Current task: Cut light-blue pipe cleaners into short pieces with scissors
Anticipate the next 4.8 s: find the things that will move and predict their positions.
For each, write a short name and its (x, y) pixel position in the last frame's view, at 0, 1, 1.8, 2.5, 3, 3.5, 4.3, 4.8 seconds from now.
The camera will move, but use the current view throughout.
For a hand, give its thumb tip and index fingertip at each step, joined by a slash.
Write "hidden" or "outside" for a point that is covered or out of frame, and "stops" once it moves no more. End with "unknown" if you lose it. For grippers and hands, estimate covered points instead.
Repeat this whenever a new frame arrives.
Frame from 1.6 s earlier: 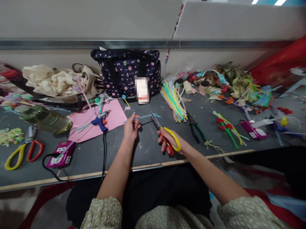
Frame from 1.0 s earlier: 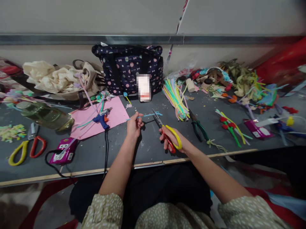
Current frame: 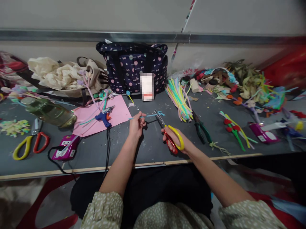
scissors with yellow and red handles: (169, 134) (171, 133) (172, 136) (169, 133) (168, 133) (168, 133) (168, 133) (176, 135)
light-blue pipe cleaner: (148, 116) (142, 113) (147, 113) (148, 115) (148, 115) (148, 116) (148, 118) (145, 114)
left hand: (142, 111)/(144, 116) (129, 107)/(134, 115) (136, 108)/(141, 115) (139, 108)/(144, 116) (140, 109)/(144, 116) (140, 109)/(144, 116) (141, 110)/(143, 119) (135, 108)/(139, 117)
right hand: (164, 126)/(162, 132) (166, 135)/(164, 131) (165, 128)/(164, 134) (162, 125)/(162, 131) (162, 125)/(161, 131) (161, 127)/(161, 133) (160, 129)/(166, 139) (170, 138)/(167, 132)

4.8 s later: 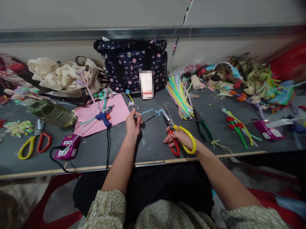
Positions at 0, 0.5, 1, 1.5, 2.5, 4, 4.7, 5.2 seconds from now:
scissors with yellow and red handles: (176, 134) (172, 134) (171, 134) (169, 133) (167, 134) (172, 134) stops
light-blue pipe cleaner: (144, 113) (148, 114) (149, 115) (149, 116) stops
left hand: (134, 107)/(138, 116) (138, 107)/(142, 117) (141, 109)/(144, 117) (142, 109)/(146, 118) (145, 110)/(148, 119) (144, 108)/(150, 117) (148, 109)/(152, 119) (147, 114)/(148, 117)
right hand: (170, 137)/(167, 131) (164, 136)/(163, 133) (163, 135)/(162, 133) (162, 135)/(162, 133) (159, 131)/(164, 140) (166, 137)/(164, 133) (164, 135)/(163, 132) (165, 133)/(164, 132)

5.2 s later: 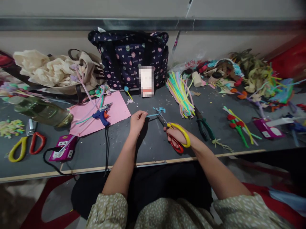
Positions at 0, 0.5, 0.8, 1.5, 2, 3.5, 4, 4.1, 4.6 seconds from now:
left hand: (147, 113)/(148, 115) (149, 115)/(150, 115) (147, 110)/(147, 112) (153, 113)/(153, 115) (154, 115)/(154, 116) (150, 113)/(149, 113) (151, 113)/(149, 113) (151, 113)/(150, 113) (154, 114)/(152, 114)

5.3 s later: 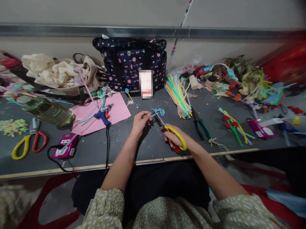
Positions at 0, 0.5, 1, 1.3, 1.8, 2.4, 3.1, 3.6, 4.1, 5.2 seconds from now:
scissors with yellow and red handles: (170, 132) (169, 131) (167, 131) (167, 131) (172, 132) (169, 133) (168, 133) (168, 133) (167, 132) (182, 130)
left hand: (152, 114)/(151, 114) (151, 115)/(150, 115) (150, 114)/(149, 115) (151, 116)/(150, 116) (149, 113)/(148, 113) (152, 113)/(150, 114) (154, 114)/(152, 115) (154, 115)/(152, 115) (153, 115)/(151, 115) (156, 139)/(155, 137)
right hand: (164, 135)/(160, 130) (163, 134)/(160, 130) (162, 133)/(160, 129) (161, 132)/(160, 130) (166, 136)/(162, 128) (164, 137)/(159, 130) (162, 136)/(159, 130) (162, 135)/(159, 130) (161, 133)/(159, 130) (179, 129)/(179, 126)

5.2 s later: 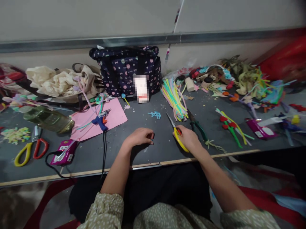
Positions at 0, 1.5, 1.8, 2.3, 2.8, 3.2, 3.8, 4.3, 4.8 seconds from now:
scissors with yellow and red handles: (178, 133) (176, 137) (176, 138) (177, 136) (176, 136) (175, 138) (177, 139) (173, 131) (169, 131)
left hand: (152, 143)/(151, 140) (150, 116)/(157, 114) (156, 117)/(158, 114) (150, 117)/(153, 115) (146, 119)/(148, 116) (149, 120)/(152, 114) (150, 119)/(153, 118) (146, 121)/(148, 111) (143, 116)/(145, 114)
right hand: (175, 132)/(176, 129) (175, 139)/(174, 131) (175, 139)/(174, 133) (176, 140)/(176, 131) (173, 142)/(175, 131) (173, 141)/(173, 132) (174, 142)/(175, 132) (168, 133)/(171, 127) (168, 131)/(173, 129)

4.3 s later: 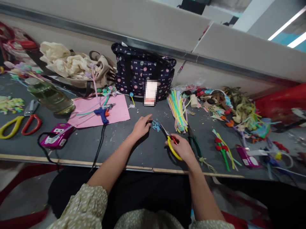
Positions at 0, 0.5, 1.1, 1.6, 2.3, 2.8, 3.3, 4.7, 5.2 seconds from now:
light-blue pipe cleaner: hidden hidden hidden hidden hidden hidden (191, 72) (126, 112) (130, 112)
left hand: (149, 124)/(153, 115) (147, 118)/(149, 117) (142, 115)/(141, 109) (142, 115)/(142, 110) (142, 116)/(142, 111) (142, 117)/(142, 112) (142, 116)/(142, 111) (136, 109)/(136, 109) (137, 109)/(136, 110)
right hand: (167, 141)/(170, 136) (167, 139)/(172, 139) (192, 125)/(190, 126) (186, 109)/(184, 110) (180, 95)/(180, 96) unknown

